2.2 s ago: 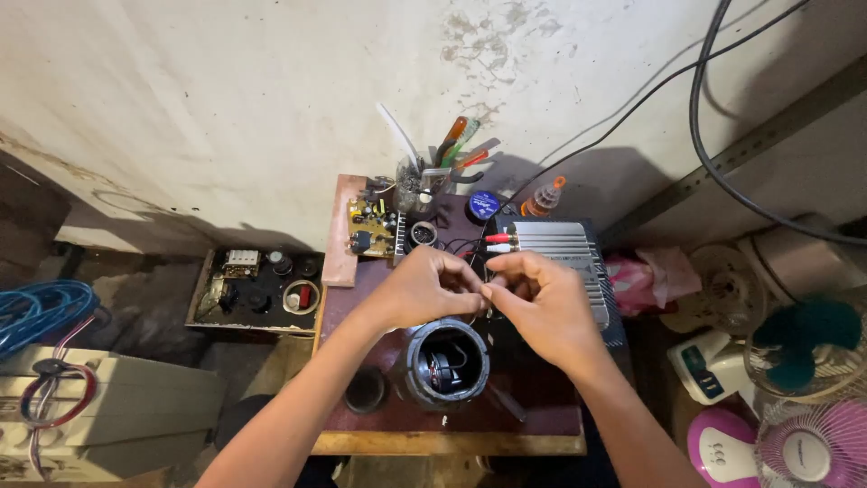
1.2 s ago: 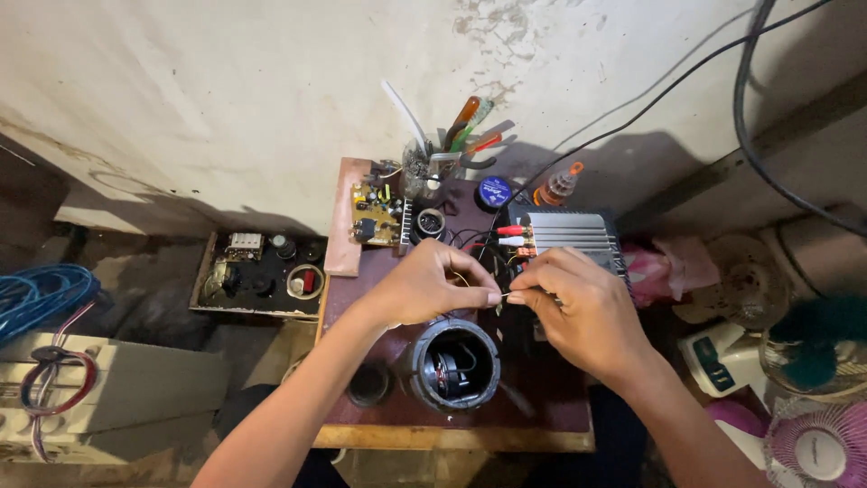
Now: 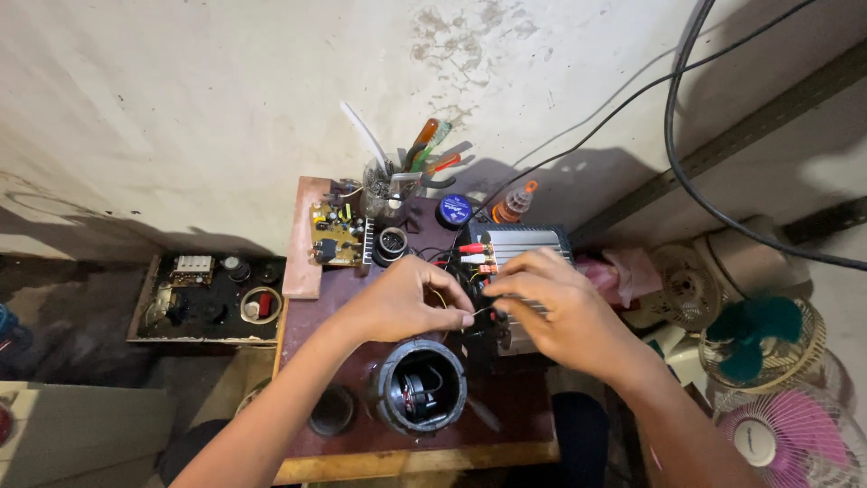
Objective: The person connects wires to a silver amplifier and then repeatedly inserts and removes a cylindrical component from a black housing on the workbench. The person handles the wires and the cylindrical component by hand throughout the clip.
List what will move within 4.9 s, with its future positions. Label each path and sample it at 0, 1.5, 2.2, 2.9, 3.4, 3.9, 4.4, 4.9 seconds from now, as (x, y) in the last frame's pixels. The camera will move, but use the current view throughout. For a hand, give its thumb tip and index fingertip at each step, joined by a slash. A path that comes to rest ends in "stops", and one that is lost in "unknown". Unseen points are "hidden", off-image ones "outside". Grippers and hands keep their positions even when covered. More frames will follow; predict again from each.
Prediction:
thin yellow speaker wires: (467, 313) (457, 321) (458, 326) (456, 326) (454, 327) stops
left hand: (466, 322)/(469, 316) (449, 317)/(469, 321) (458, 295)/(459, 277) (443, 266)/(454, 299) (447, 269)/(454, 298) (449, 275)/(450, 305) (444, 285)/(446, 318) (433, 292)/(438, 318)
right hand: (498, 299)/(490, 299) (475, 312)/(478, 315) (475, 310)/(485, 315) (476, 311)/(477, 322) (474, 312)/(481, 319) (472, 311)/(479, 319) (463, 303)/(472, 311) (467, 303)/(475, 310)

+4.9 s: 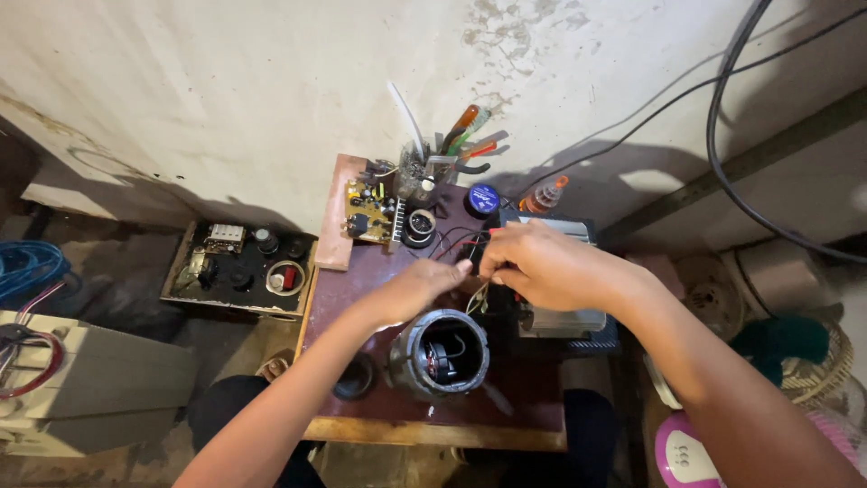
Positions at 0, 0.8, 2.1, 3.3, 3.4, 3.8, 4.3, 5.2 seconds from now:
thin yellow speaker wires: (478, 296) (490, 288) (483, 299) (484, 293) (484, 294) (483, 294) (484, 295) (506, 293)
left hand: (462, 268)/(464, 295) (493, 289)/(494, 288) (484, 269)/(499, 231) (504, 290)/(521, 213) (504, 287)/(521, 211) (505, 288)/(522, 212) (506, 289)/(522, 212) (497, 308)/(499, 297)
right hand: (496, 279)/(504, 285) (519, 261)/(520, 257) (497, 285)/(496, 287) (503, 281)/(495, 278) (503, 284)/(494, 280) (507, 284)/(498, 281) (510, 287)/(501, 281) (525, 266)/(523, 263)

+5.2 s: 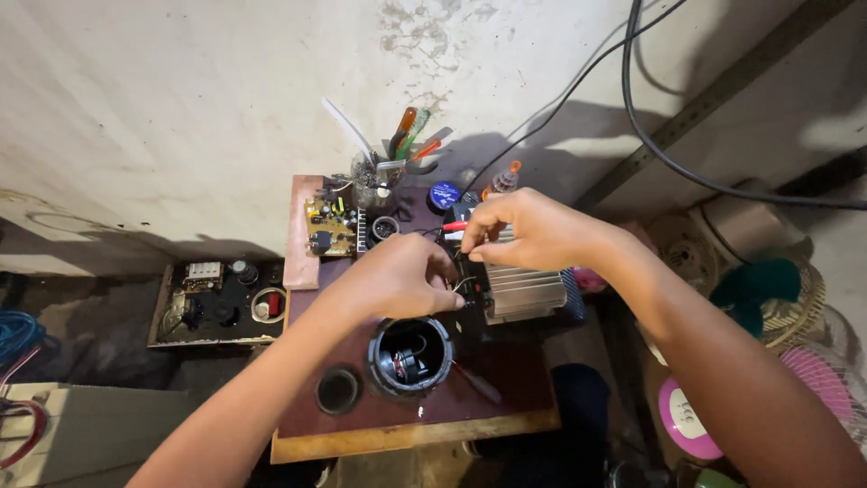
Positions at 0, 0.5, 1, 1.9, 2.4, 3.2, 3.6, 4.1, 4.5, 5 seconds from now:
thin yellow speaker wires: (462, 285) (465, 286) (457, 290) (441, 293) (445, 293) (446, 294) (446, 294) (443, 287) (440, 291) (447, 294)
left hand: (454, 301)/(457, 290) (462, 296)/(459, 295) (461, 297)/(458, 297) (454, 283)/(452, 191) (471, 290)/(462, 205) (469, 290)/(462, 206) (470, 288)/(463, 207) (432, 253)/(445, 204) (432, 284)/(436, 278) (434, 286)/(441, 286)
right hand: (475, 256)/(472, 253) (490, 292)/(497, 291) (471, 295)/(474, 295) (459, 280)/(463, 284) (462, 283)/(466, 285) (464, 285)/(472, 288) (469, 287)/(469, 288) (460, 279)/(455, 274) (444, 280)/(441, 265) (454, 283)/(450, 282)

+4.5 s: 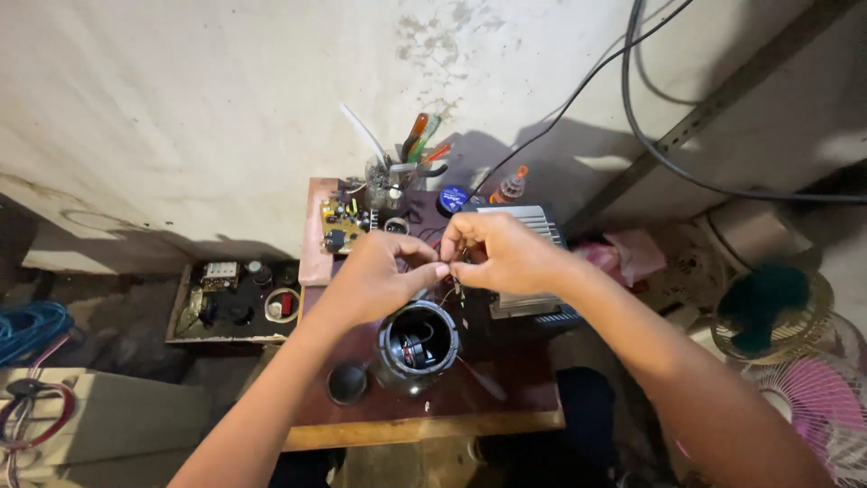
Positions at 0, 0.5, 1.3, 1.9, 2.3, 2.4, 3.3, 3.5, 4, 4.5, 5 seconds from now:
thin yellow speaker wires: (448, 282) (453, 283) (454, 288) (451, 287) (455, 287) (456, 287) (469, 277) (471, 278) (460, 279) (451, 284) (453, 287)
left hand: (441, 274)/(444, 270) (442, 276)/(449, 276) (446, 286)/(453, 284) (442, 280)/(448, 281) (449, 285)/(455, 285) (449, 285)/(455, 285) (468, 279)/(467, 289) (469, 285)/(467, 286) (458, 283)/(455, 273) (449, 268)/(444, 259) (473, 285)/(473, 206)
right hand: (452, 272)/(449, 258) (462, 273)/(457, 272) (474, 273)/(468, 293) (454, 274)/(452, 273) (463, 268)/(463, 279) (465, 268)/(465, 280) (492, 315)/(518, 275) (490, 293)/(490, 278) (477, 282)/(475, 274) (471, 279)/(462, 269) (472, 275)/(462, 273)

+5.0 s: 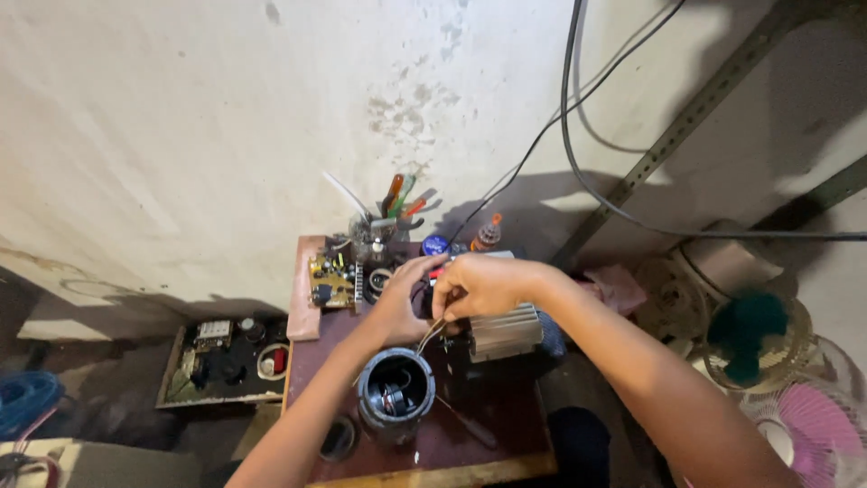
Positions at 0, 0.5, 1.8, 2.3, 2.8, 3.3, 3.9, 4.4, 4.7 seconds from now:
left hand: (452, 331)/(447, 256) (455, 329)/(447, 256) (456, 327)/(441, 248) (448, 326)/(442, 250) (407, 318)/(394, 257) (360, 364)/(343, 311) (370, 466)/(330, 410) (413, 450)/(356, 399) (416, 448)/(359, 397)
right hand: (447, 321)/(438, 320) (451, 327)/(440, 317) (457, 330)/(439, 329) (456, 331)/(441, 328) (455, 330)/(442, 325) (452, 332)/(440, 331) (545, 379)/(539, 377) (496, 426)/(493, 426) (497, 424)/(492, 421)

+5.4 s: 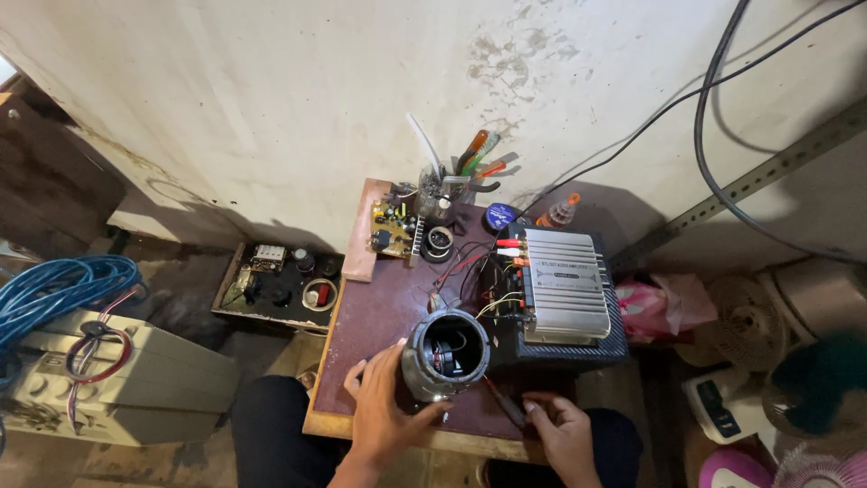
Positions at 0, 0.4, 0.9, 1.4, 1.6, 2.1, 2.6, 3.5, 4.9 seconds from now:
left hand: (450, 408)/(404, 345) (449, 408)/(405, 345) (450, 407)/(404, 344) (448, 407)/(402, 345) (448, 410)/(391, 341) (440, 418)/(421, 371) (434, 422)/(412, 366) (440, 347)/(430, 360) (438, 347)/(457, 345)
right hand: (530, 405)/(525, 401) (530, 404)/(527, 405) (531, 404)/(528, 405) (530, 404)/(538, 422) (531, 403)/(536, 418) (531, 403)/(528, 406) (530, 403)/(547, 425) (531, 403)/(526, 399) (532, 404)/(527, 402)

